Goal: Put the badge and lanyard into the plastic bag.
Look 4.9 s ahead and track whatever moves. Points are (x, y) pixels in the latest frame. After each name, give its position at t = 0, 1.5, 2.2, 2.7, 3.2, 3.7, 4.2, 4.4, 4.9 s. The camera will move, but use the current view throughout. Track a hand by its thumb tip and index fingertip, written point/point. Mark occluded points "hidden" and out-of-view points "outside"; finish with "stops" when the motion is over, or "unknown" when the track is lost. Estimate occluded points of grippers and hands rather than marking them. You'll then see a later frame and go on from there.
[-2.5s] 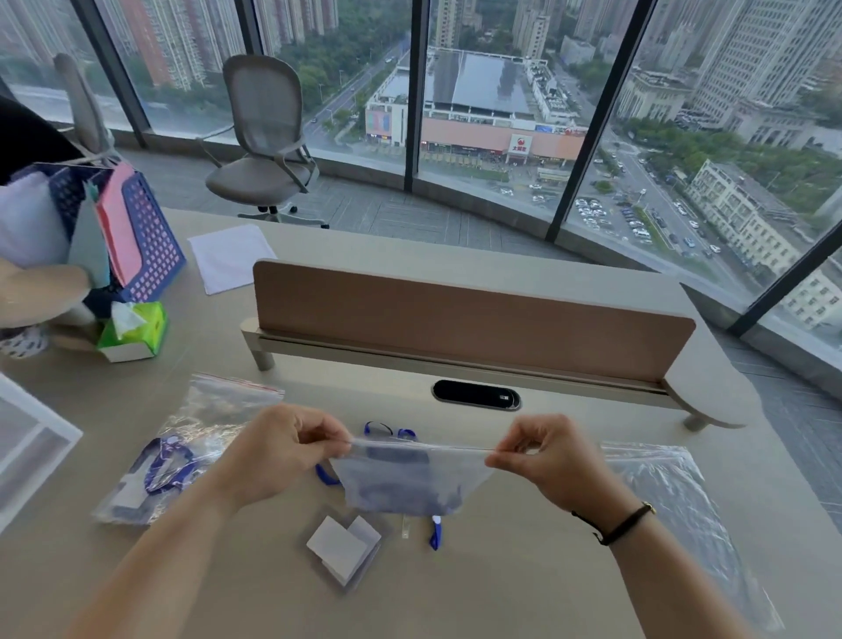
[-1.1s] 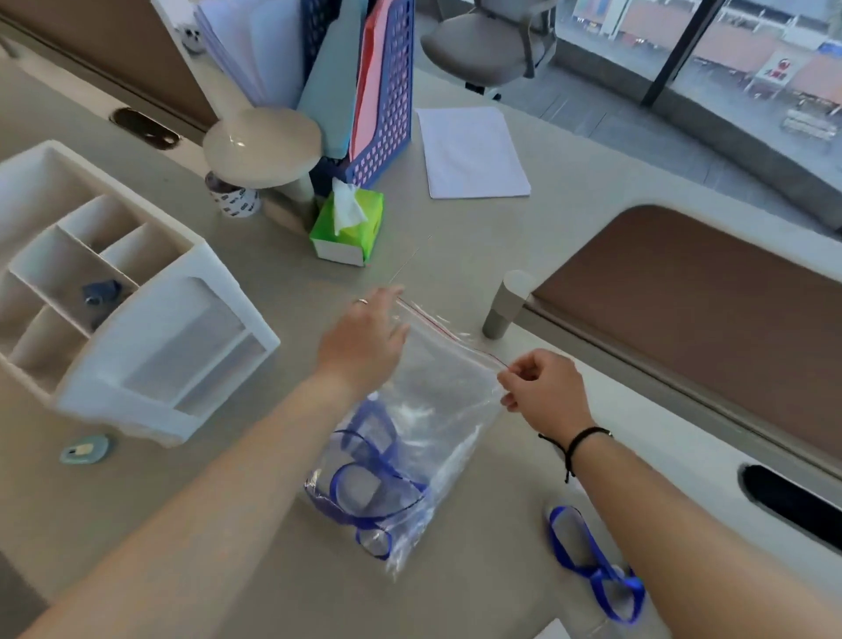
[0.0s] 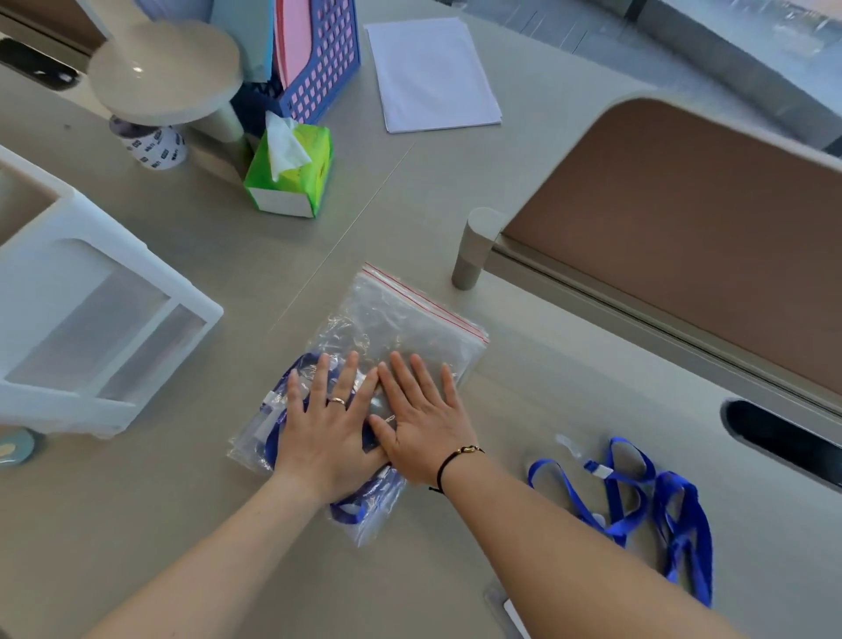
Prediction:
clear zip bag with blue lanyard: (375, 389) (345, 371) stops
blue lanyard with black buckle: (684, 534) (684, 534) (651, 525) (637, 509) (700, 628) outside outside outside outside
left hand: (396, 438)/(371, 376) outside/(536, 629) (623, 626)/(631, 635) outside/(630, 632) outside outside outside outside outside
right hand: (373, 411)/(385, 360) outside (712, 631)/outside outside outside outside outside outside outside

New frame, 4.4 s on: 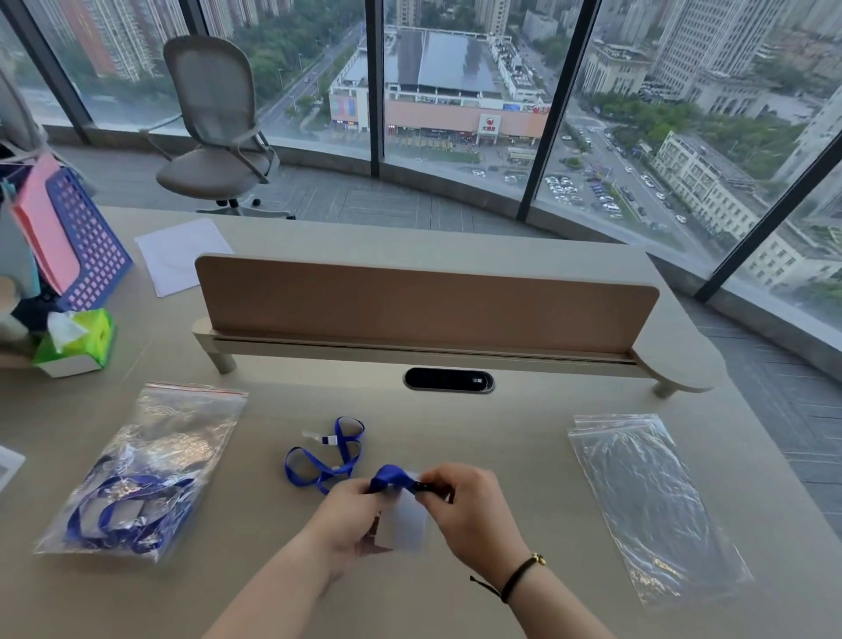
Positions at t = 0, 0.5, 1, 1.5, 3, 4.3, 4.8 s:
clear zip bag: (651, 503) (651, 503) (651, 503) (651, 503) (580, 501) (408, 514) (409, 525)
blue lanyard with black buckle: (399, 481) (432, 472) (529, 462) (577, 451) (529, 431) (362, 466) (387, 483)
white badge in clear holder: (401, 518) (454, 481) (544, 474) (589, 453) (547, 451) (360, 448) hidden
left hand: (400, 497)/(410, 504) (457, 472)/(464, 483) (541, 460)/(544, 468) (585, 442)/(586, 447) (526, 420)/(541, 431) (353, 446)/(356, 471) (388, 480)/(398, 480)
right hand: (420, 493)/(415, 496) (469, 491)/(454, 484) (567, 483)/(561, 480) (630, 456)/(623, 446) (562, 457)/(565, 459) (429, 487)/(419, 442) (429, 479)/(423, 426)

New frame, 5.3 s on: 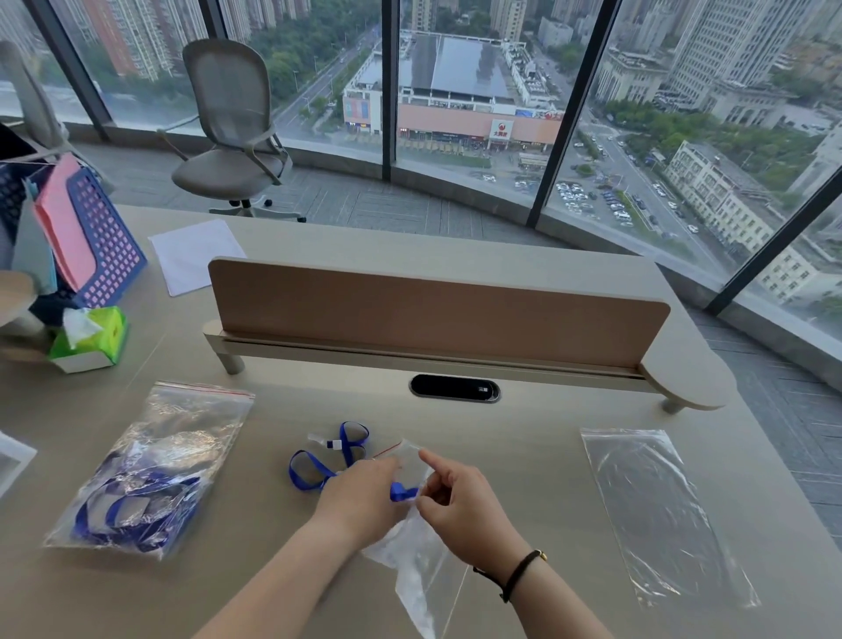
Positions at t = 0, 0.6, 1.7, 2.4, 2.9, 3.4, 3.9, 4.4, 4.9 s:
clear zip bag: (421, 547) (425, 508) (378, 484) (62, 494) (51, 465) (163, 462) (170, 459) stops
blue lanyard with black buckle: (401, 493) (431, 526) (368, 513) (18, 512) outside (109, 500) (108, 500) (123, 502) (125, 511)
left hand: (408, 493)/(412, 466) (403, 505)/(396, 513) (301, 458)/(310, 457) outside outside (126, 420)/(126, 401) (168, 467)/(161, 440) (186, 478)/(169, 450) (252, 480)/(239, 477)
right hand: (425, 494)/(418, 440) (451, 483)/(446, 438) (453, 459)/(456, 462) (123, 477)/(124, 479) (112, 412)/(115, 411) (224, 386)/(221, 386) (160, 458)/(165, 436) (174, 463)/(176, 437) (318, 452)/(331, 430)

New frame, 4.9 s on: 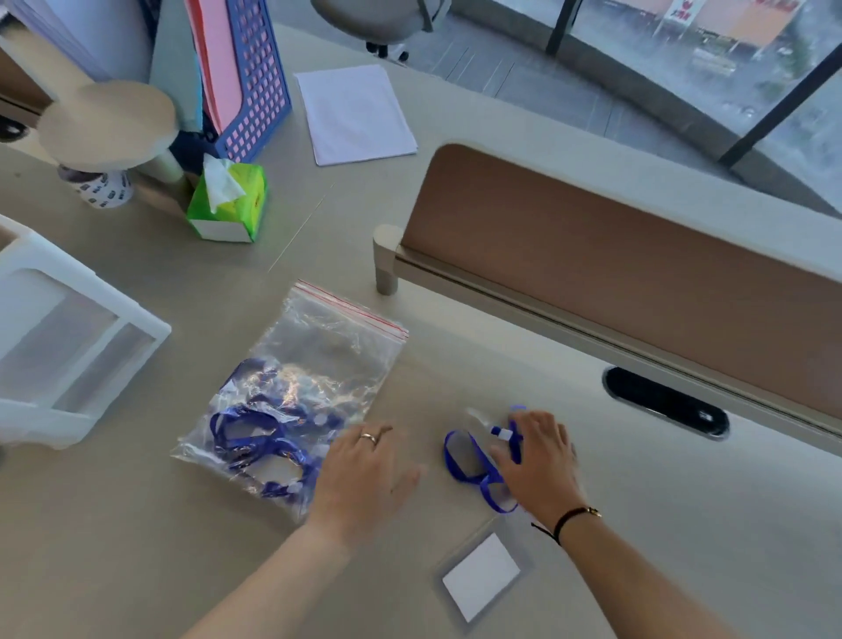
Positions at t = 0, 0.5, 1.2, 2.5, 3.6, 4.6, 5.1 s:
clear zip bag: outside outside outside outside outside outside (793, 624)
blue lanyard with white clip: (484, 458) (504, 486) outside outside outside outside outside
white badge in clear holder: (480, 576) (492, 572) hidden outside outside outside outside
left hand: (418, 468)/(396, 448) (499, 611)/(459, 557) outside outside outside outside outside
right hand: (493, 447)/(507, 417) (533, 494)/(526, 492) outside/(611, 625) outside outside outside outside

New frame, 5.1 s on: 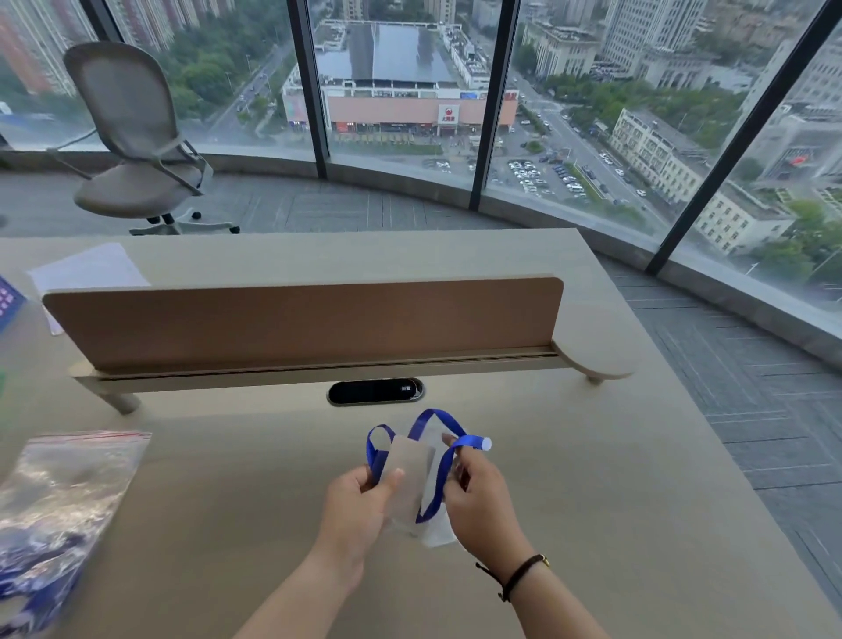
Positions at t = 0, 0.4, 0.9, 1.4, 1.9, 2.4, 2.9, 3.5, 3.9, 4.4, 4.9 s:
clear zip bag: (437, 494) (438, 500) (479, 500) (434, 505) (436, 500) (356, 501) (297, 518) (67, 592) outside outside (38, 529)
blue lanyard with white clip: (424, 455) (425, 476) (433, 480) (431, 503) (444, 480) (340, 542) (293, 551) (66, 627) outside outside (6, 565)
left hand: (400, 475)/(411, 475) (393, 494)/(390, 508) (420, 491)/(438, 497) (416, 487)/(412, 477) (417, 495)/(413, 501) (324, 465)/(324, 473) (219, 492)/(223, 477) outside outside outside outside
right hand: (457, 484)/(450, 488) (452, 480)/(437, 460) (435, 496)/(412, 447) (454, 492)/(445, 446) (457, 463)/(441, 449) (453, 464)/(466, 459) (400, 459)/(395, 467) (152, 535)/(168, 536) outside (24, 448)/(30, 455) (102, 440)/(121, 421)

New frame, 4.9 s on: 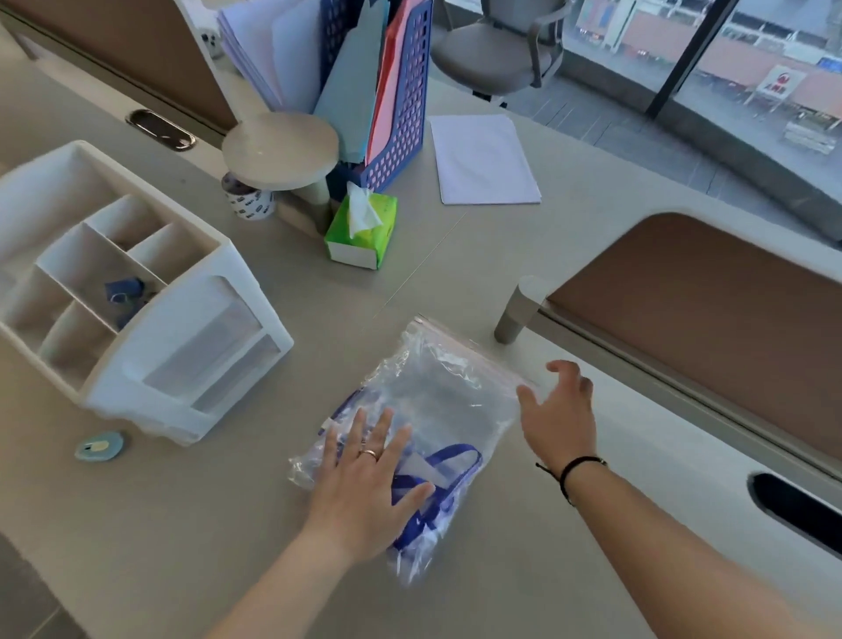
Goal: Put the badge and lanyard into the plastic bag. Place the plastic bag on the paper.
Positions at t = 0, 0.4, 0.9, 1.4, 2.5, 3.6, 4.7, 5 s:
clear zip bag: (421, 435) (424, 426) (416, 429) (417, 443) (404, 445) (550, 501) hidden hidden
blue lanyard with white clip: (428, 490) (406, 496) (402, 502) (403, 490) (390, 490) (563, 546) hidden hidden
left hand: (431, 480)/(409, 414) (410, 495)/(394, 434) (412, 488)/(396, 429) (386, 383)/(354, 357) (381, 372)/(364, 378) (486, 428)/(484, 457) unknown
right hand: (521, 389)/(539, 375) (387, 468)/(393, 415) (390, 459)/(406, 407) (473, 421)/(497, 402) (449, 415)/(433, 416) (639, 512)/(653, 477) unknown

